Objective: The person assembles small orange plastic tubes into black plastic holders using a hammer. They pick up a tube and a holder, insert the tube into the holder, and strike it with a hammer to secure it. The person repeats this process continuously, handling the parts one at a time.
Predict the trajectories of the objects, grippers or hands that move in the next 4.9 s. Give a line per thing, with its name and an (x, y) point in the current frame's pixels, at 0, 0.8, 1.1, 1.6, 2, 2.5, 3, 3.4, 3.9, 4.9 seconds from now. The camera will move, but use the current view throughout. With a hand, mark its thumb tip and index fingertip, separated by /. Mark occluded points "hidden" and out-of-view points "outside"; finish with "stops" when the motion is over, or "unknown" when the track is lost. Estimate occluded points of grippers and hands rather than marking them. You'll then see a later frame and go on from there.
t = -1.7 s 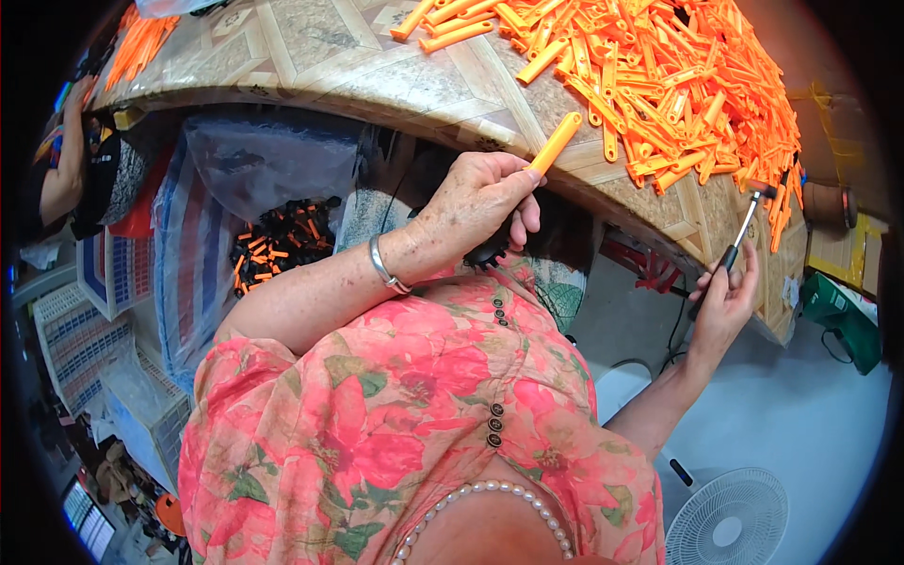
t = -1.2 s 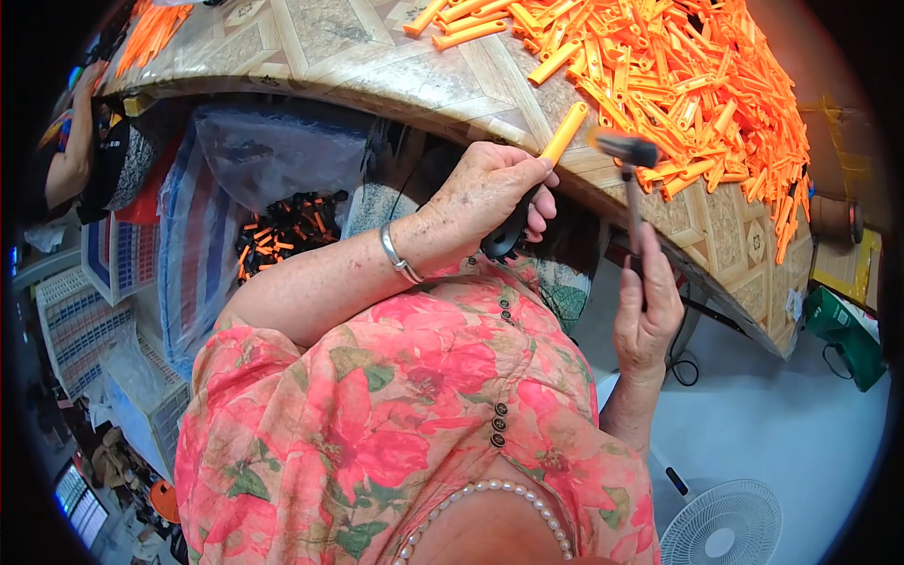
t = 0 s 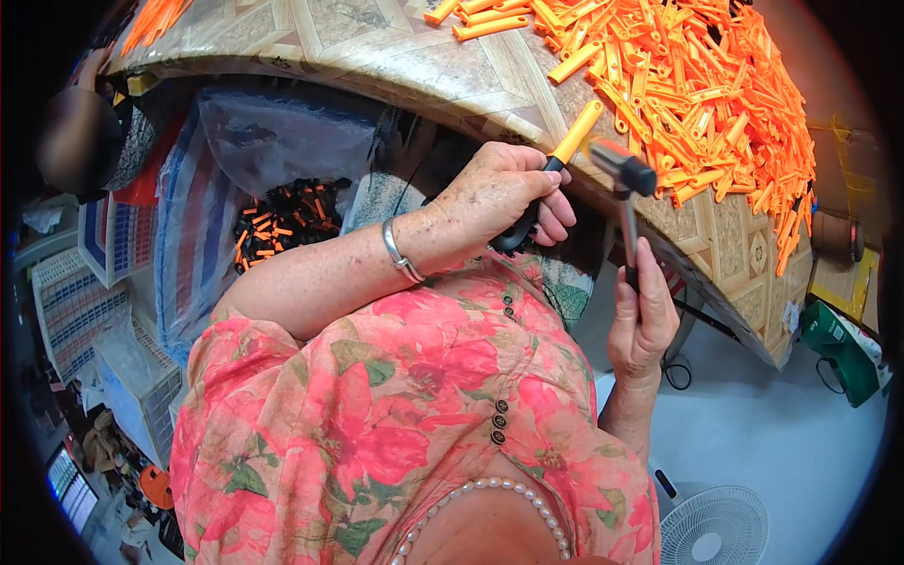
small black-handled hammer: (627, 229) (622, 226) (706, 225) (747, 219) stops
black pasta server with orange handle: (549, 171) (551, 167) (560, 170) (573, 174) (573, 213) (278, 218) hidden hidden hidden hidden
left hand: (558, 173)/(571, 187) (558, 173)/(570, 183) (563, 179)/(571, 195) (554, 188)/(580, 154) (558, 222)/(581, 195) (261, 215)/(264, 192) (518, 33)/(526, 3) (554, 24)/(565, 14) (597, 63)/(595, 53) (519, 25)/outside
right hand: (618, 273)/(633, 231) (616, 267)/(632, 228) (665, 272)/(695, 240) (740, 242)/(751, 220) (590, 212)/(585, 206) (658, 198)/(648, 182) (652, 188)/(638, 177) (643, 189)/(633, 177) (644, 176)/(637, 158) (608, 36)/(604, 13)

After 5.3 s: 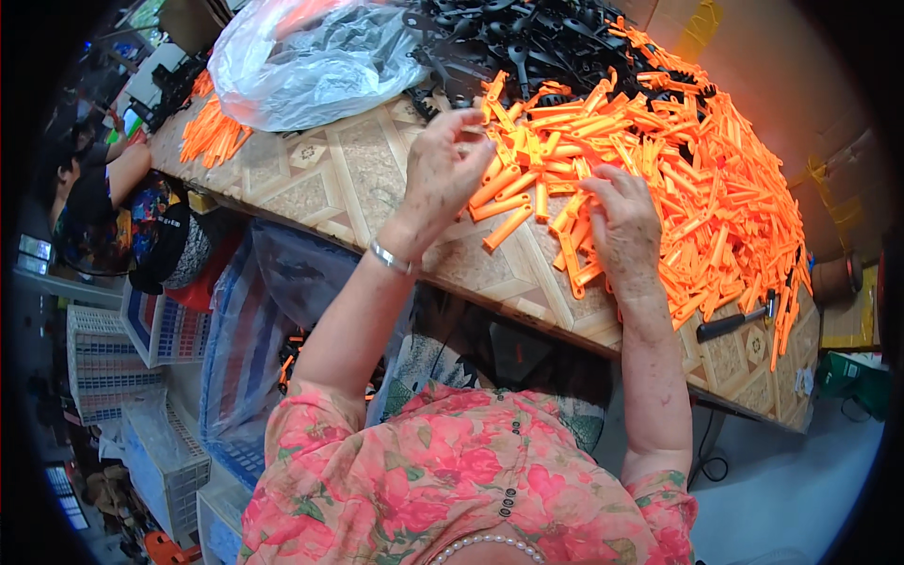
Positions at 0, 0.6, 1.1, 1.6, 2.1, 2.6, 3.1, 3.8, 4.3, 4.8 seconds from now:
black pasta server head: hidden (457, 89) (474, 111) (537, 242) (567, 265) (530, 270) (531, 271) (530, 275) (532, 285) (524, 315)
orange plastic handle: hidden hidden (625, 178) (600, 253) (626, 294) (596, 323) (596, 329) (591, 332) (591, 341) (597, 368)
left hand: (490, 142)/(484, 119) (444, 89)/(453, 75) (465, 80)/(463, 86) (499, 212)/(533, 207) (583, 311)/(602, 289) (558, 297)/(571, 286) (561, 304)/(573, 294) (562, 315)/(572, 306) (572, 347)/(581, 321) (509, 329)/(519, 268)
right hand: (598, 202)/(588, 180) (615, 188)/(619, 164) (615, 182)/(622, 175) (595, 266)/(593, 266) (614, 301)/(618, 293) (604, 332)/(601, 306) (602, 339)/(603, 315) (596, 340)/(595, 318) (589, 348)/(587, 338) (587, 362)/(587, 360)

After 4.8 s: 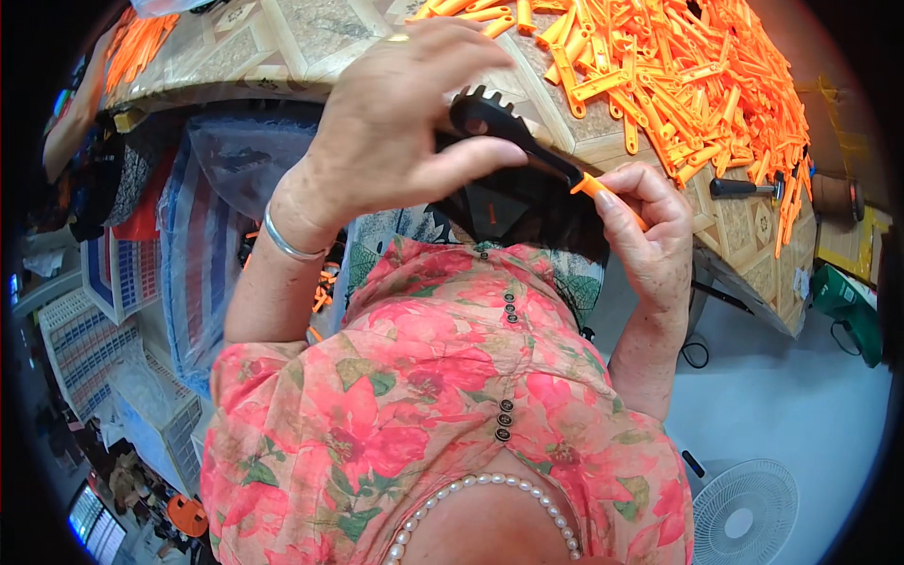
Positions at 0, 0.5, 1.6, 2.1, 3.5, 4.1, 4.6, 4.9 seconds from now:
small black-handled hammer: (746, 188) (746, 188) (685, 180) (596, 165) (579, 162) (566, 166) (583, 164) (753, 207)
black pasta server head: (511, 133) (526, 199) (491, 192) (471, 195) (467, 183) (466, 183) (467, 184) (492, 184)
orange plastic handle: (610, 201) (584, 203) (558, 113) (542, 109) (533, 99) (535, 99) (535, 100) (559, 110)
left hand: (497, 139)/(506, 60) (541, 214)/(515, 198) (541, 139)/(528, 176) (531, 130)/(514, 164) (513, 134)/(510, 161) (513, 136)/(508, 161) (513, 134)/(510, 160) (526, 151)/(521, 178)
right hand: (597, 192)/(596, 191) (571, 201)/(573, 194) (678, 232)/(696, 190) (614, 217)/(614, 168) (603, 213)/(600, 161) (591, 220)/(583, 164) (604, 213)/(609, 161) (730, 219)/(749, 198)

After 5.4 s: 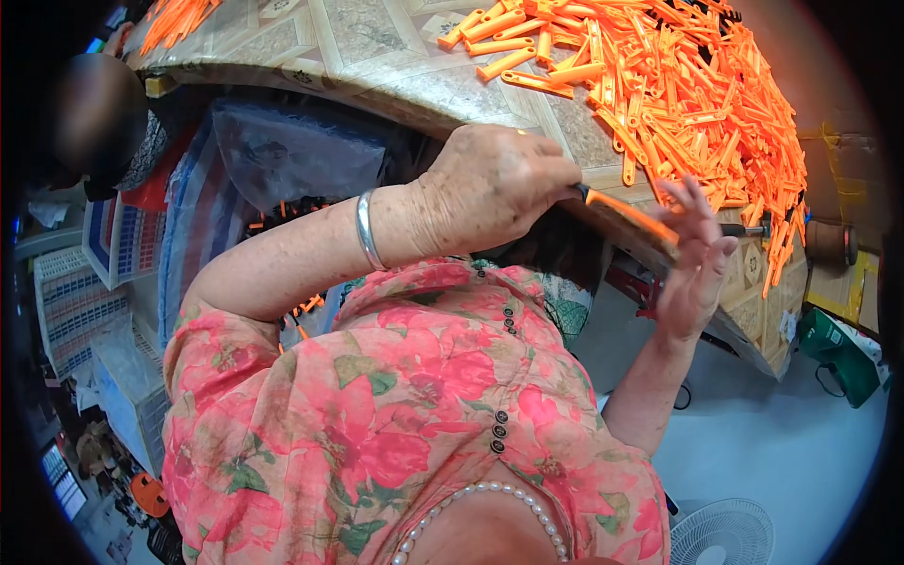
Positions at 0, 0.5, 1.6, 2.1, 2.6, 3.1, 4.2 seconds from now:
black pasta server head: (576, 189) (538, 84) (448, 72) (475, 79) (433, 75) (513, 88) (531, 104)
orange plastic handle: (630, 215) (583, 201) (521, 159) (542, 168) (512, 157) (587, 190) (594, 190)
orange plastic handle insert: hidden hidden (611, 125) (622, 153) (583, 133) (587, 176) (595, 187)
left hand: (553, 193)/(567, 177) (521, 128)/(509, 29) (490, 113)/(502, 105) (519, 122)/(529, 114) (473, 111)/(487, 102) (546, 137)/(561, 130) (572, 164)/(581, 148)
right hand: (727, 235)/(686, 177) (576, 160)/(573, 115) (610, 132)/(620, 115) (611, 153)/(611, 119) (577, 153)/(582, 132) (586, 187)/(586, 155) (584, 195)/(594, 165)

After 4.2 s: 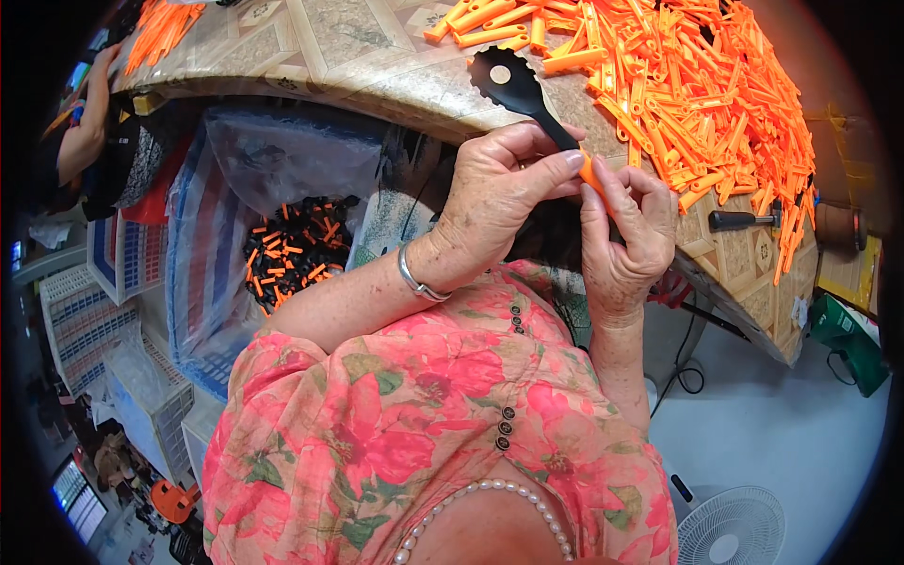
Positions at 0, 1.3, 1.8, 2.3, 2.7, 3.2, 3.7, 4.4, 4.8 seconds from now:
small black-handled hammer: (744, 220) (744, 220) (744, 220) (744, 220) (751, 250) (743, 265) (645, 214) (628, 207) (621, 211)
black pasta server head: (525, 96) (507, 174) (476, 251) (491, 252) (509, 245) (521, 244) (530, 234) stops
orange plastic handle: (597, 184) (602, 225) (559, 216) (567, 177) (574, 157) (581, 156) (584, 148) (585, 146) (586, 140)
orange plastic handle insert: (597, 181) (602, 223) (559, 216) (567, 177) (574, 157) (581, 156) (584, 148) (585, 146) (586, 140)
left hand: (572, 158)/(581, 139) (568, 215)/(595, 176) (536, 235)/(546, 245) (543, 203)/(549, 224) (560, 184)/(570, 204) (566, 183)/(579, 202) (571, 172)/(583, 194) (562, 180)/(573, 203) (563, 180)/(574, 201)
right hand: (587, 188)/(596, 158) (600, 232)/(592, 224) (566, 219)/(574, 213) (711, 187)/(717, 182) (734, 245)/(738, 254) (711, 289)/(722, 265) (643, 271)/(656, 232) (637, 252)/(645, 214) (635, 261)/(638, 221)

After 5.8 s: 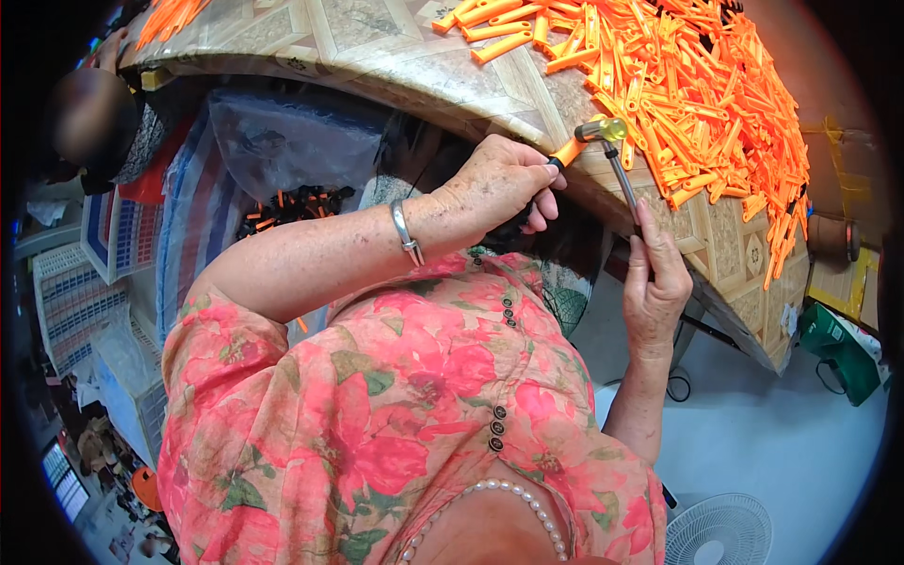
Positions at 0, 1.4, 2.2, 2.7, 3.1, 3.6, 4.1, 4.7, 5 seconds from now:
small black-handled hammer: (624, 186) (741, 237) stops
black pasta server head: hidden hidden hidden hidden outside outside (578, 103) (441, 72) (398, 69)
left hand: (558, 167)/(562, 192) (440, 8)/outside outside outside outside outside (542, 103)/(558, 72) (437, 72)/(466, 62) (387, 61)/(420, 56)
right hand: (636, 236)/(644, 200) (728, 253)/(746, 239) (719, 259)/(744, 239) (719, 259)/(743, 239) (722, 257)/(744, 239) (722, 256)/(742, 240) (640, 202)/(664, 165) (492, 134)/(506, 82) (479, 102)/(477, 55)

